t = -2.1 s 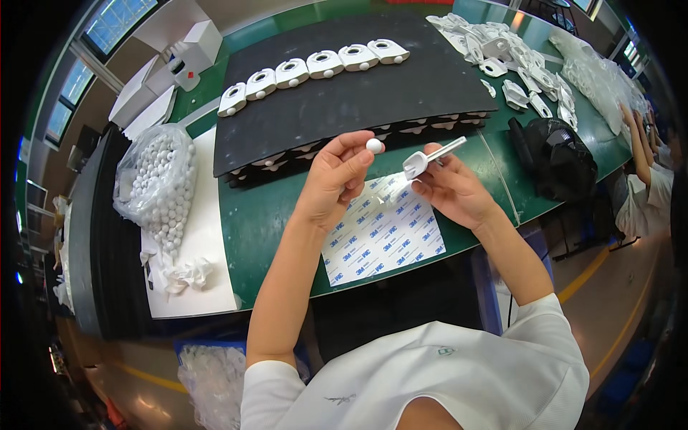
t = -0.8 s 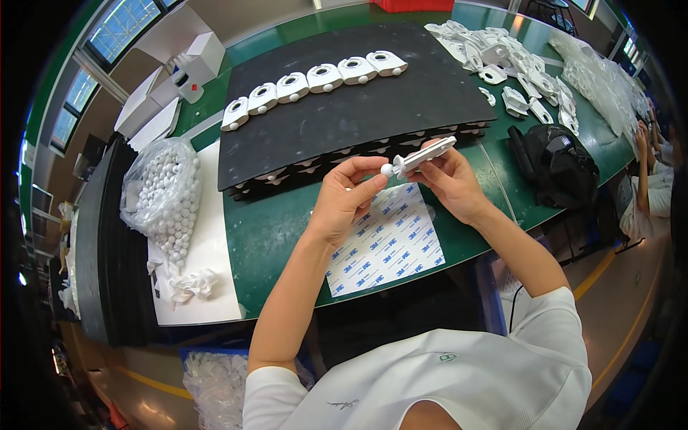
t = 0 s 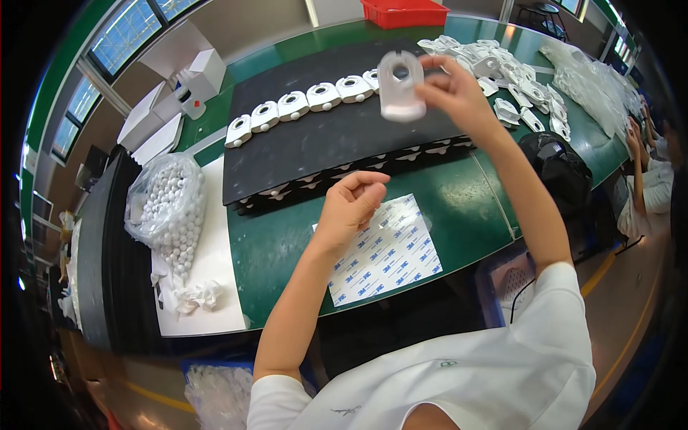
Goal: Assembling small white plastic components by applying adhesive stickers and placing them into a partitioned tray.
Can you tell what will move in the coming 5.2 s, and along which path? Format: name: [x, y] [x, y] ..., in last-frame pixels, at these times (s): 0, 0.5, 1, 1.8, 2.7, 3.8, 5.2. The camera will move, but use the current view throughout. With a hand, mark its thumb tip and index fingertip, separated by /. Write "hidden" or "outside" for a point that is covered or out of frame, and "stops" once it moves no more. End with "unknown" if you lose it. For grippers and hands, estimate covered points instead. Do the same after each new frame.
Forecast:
white plastic plate with round hole: [401, 86] [410, 76] stops
white plastic plate with round hole: hidden hidden hidden [504, 133] [377, 225] [428, 188] [418, 176]
small white ball: [412, 111] [421, 85] stops
small white ball: hidden [354, 202] [358, 193] [350, 177] [356, 161] [373, 175] [396, 198]
left hand: [386, 188]/[386, 183] [360, 179]/[367, 171] [365, 195]/[366, 170] [337, 163]/[357, 168] [347, 165]/[356, 162] [369, 180]/[372, 174] [401, 206]/[388, 198]
right hand: [420, 89]/[417, 67] [414, 67]/[414, 68] [498, 98]/[492, 88] [512, 112]/[494, 110] [396, 224]/[393, 216] [427, 195]/[421, 182] [421, 186]/[413, 169]

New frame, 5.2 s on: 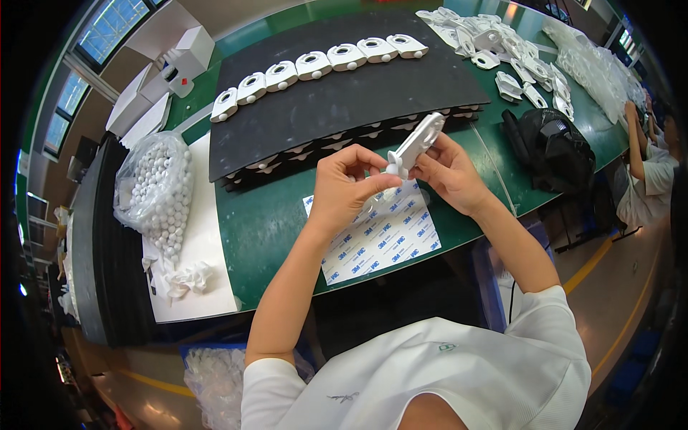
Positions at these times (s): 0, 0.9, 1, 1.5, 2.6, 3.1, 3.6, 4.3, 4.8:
white plastic plate with round hole: [417, 144] [440, 39] [435, 41] stops
white plastic plate with round hole: [509, 87] [508, 88] [508, 88] [508, 88] [376, 194] [379, 195] [418, 160] [431, 173] [428, 144]
small white ball: [392, 170] [446, 53] [440, 54] [444, 53] hidden hidden hidden hidden hidden
small white ball: hidden hidden [347, 166] [350, 152] [329, 135] [334, 135] [348, 137] [378, 153] [377, 155]
left hand: [398, 178]/[384, 169] [356, 164]/[357, 138] [348, 178]/[351, 140] [333, 136]/[358, 143] [325, 132]/[336, 131] [333, 135]/[339, 124] [343, 139]/[352, 129] [378, 160]/[382, 145] [380, 165]/[375, 148]
right hand: [420, 157]/[411, 139] [446, 32]/[449, 32] [441, 36]/[443, 42] [502, 81]/[518, 79] [395, 196]/[389, 188] [395, 195]/[391, 185] [421, 168]/[409, 155] [433, 174]/[442, 165] [429, 152]/[426, 143]

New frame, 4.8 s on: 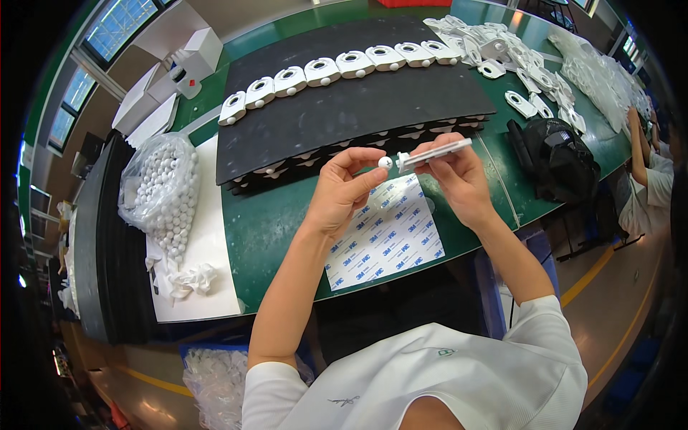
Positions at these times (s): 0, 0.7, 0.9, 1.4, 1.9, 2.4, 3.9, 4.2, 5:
white plastic plate with round hole: [434, 154] [428, 155] [428, 155] [415, 154] [340, 102] [260, 133] [235, 140] stops
white plastic plate with round hole: [520, 103] [520, 103] [520, 103] [520, 103] [520, 103] [520, 103] [516, 103] [509, 91] [383, 202]
small white ball: [385, 163] [388, 168] [389, 171] [393, 185] [349, 124] [264, 149] [235, 157] stops
small white ball: hidden hidden hidden hidden [287, 175] [303, 144] [308, 130] [304, 128] [335, 136]
left hand: [386, 173]/[382, 156] [392, 177]/[385, 163] [393, 178]/[387, 164] [403, 196]/[390, 163] [242, 138]/[276, 127] [308, 144]/[296, 132] [297, 136]/[309, 123] [297, 133]/[308, 117] [332, 139]/[336, 125]
right hand: [435, 161]/[431, 152] [428, 161]/[424, 150] [429, 161]/[421, 145] [420, 164]/[408, 145] [348, 88]/[350, 77] [268, 126]/[274, 111] [523, 124]/[524, 103] [520, 97]/[527, 98] [398, 201]/[393, 193]

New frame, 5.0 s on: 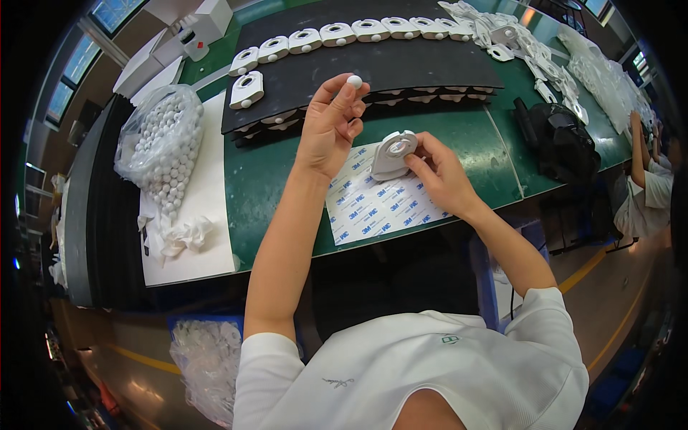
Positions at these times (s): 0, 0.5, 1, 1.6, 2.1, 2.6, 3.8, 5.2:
white plastic plate with round hole: [393, 156] [389, 166] [445, 120] [451, 116] [444, 117] [367, 51] [275, 78] [275, 78]
white plastic plate with round hole: hidden hidden hidden hidden hidden hidden [576, 117] [514, 87]
small white ball: [354, 82] [364, 86] [399, 110] [413, 124] [414, 127] [358, 94] [276, 92] [276, 92]
left hand: [348, 88]/[352, 77] [359, 93]/[360, 77] [392, 117]/[393, 107] [406, 139]/[405, 122] [416, 140]/[410, 125] [388, 106]/[380, 95] [343, 106]/[361, 127] [185, 76]/[188, 75]
right hand: [407, 160]/[402, 152] [408, 162]/[402, 155] [443, 132]/[432, 117] [448, 127]/[439, 114] [450, 129]/[441, 114] [395, 58]/[384, 47] [572, 121]/[587, 104] [521, 103]/[522, 86]

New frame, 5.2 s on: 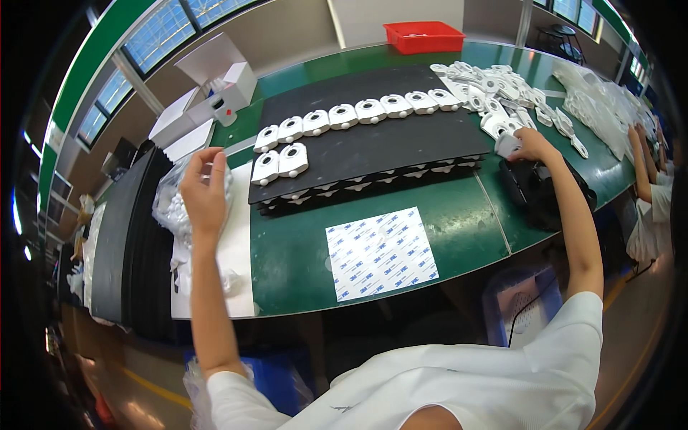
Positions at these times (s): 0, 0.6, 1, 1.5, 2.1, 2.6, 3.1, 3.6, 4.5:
white plastic plate with round hole: [507, 144] [444, 187] [448, 184] [447, 184] [448, 187] [387, 225] [390, 224] [412, 207] [425, 191]
small white ball: hidden hidden hidden hidden [364, 192] [345, 175] [351, 175] [364, 179] [381, 189]
handful of small white balls: hidden hidden [201, 171] [157, 175] [354, 213] [341, 203] [344, 206] [348, 216] [364, 221]
left hand: [217, 157]/[219, 154] [206, 173]/[195, 179] [211, 171]/[202, 168] [149, 171]/[152, 164] [360, 171]/[373, 177] [339, 171]/[353, 165] [349, 176]/[353, 172] [361, 183]/[364, 170] [381, 193]/[385, 182]
right hand: [514, 159]/[514, 141] [459, 193]/[462, 189] [463, 190]/[464, 184] [460, 191]/[460, 180] [461, 193]/[460, 185] [401, 230]/[397, 222] [403, 229]/[399, 221] [414, 215]/[408, 206] [426, 198]/[429, 186]

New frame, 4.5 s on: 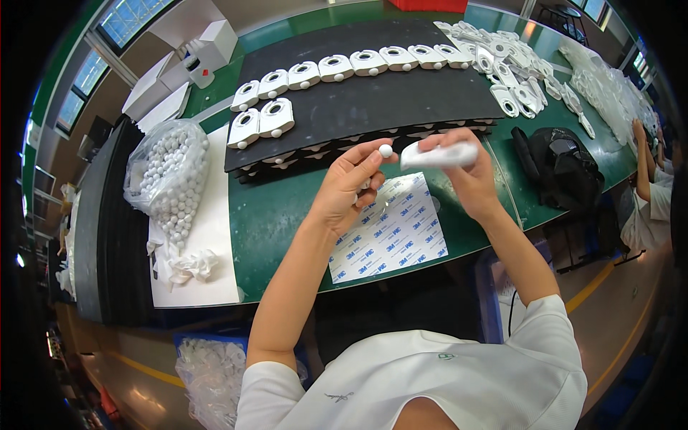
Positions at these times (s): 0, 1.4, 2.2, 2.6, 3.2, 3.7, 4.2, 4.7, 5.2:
white plastic plate with round hole: [439, 156] [425, 147] [307, 108] stops
white plastic plate with round hole: [504, 100] [504, 100] [504, 100] [504, 100] [507, 103] [528, 80] [437, 179] [389, 198] [392, 198]
small white ball: [385, 150] [397, 166] [311, 124] stops
handful of small white balls: [362, 188] hidden [355, 185] [361, 177] [365, 176] [359, 175] [353, 179] [353, 178] [355, 174]
left hand: [383, 156]/[387, 143] [393, 168]/[389, 172] [364, 146]/[373, 149] [356, 140]/[371, 153] [366, 148]/[378, 151] [363, 141]/[377, 141] [365, 144]/[369, 141] [365, 144]/[369, 134] [363, 143]/[369, 131]
right hand: [436, 163]/[440, 150] [427, 156]/[422, 138] [318, 99]/[324, 90] [471, 59]/[470, 53] [502, 108]/[518, 107] [526, 80]/[527, 73] [451, 186]/[449, 168] [407, 199]/[401, 191] [410, 198]/[405, 191]

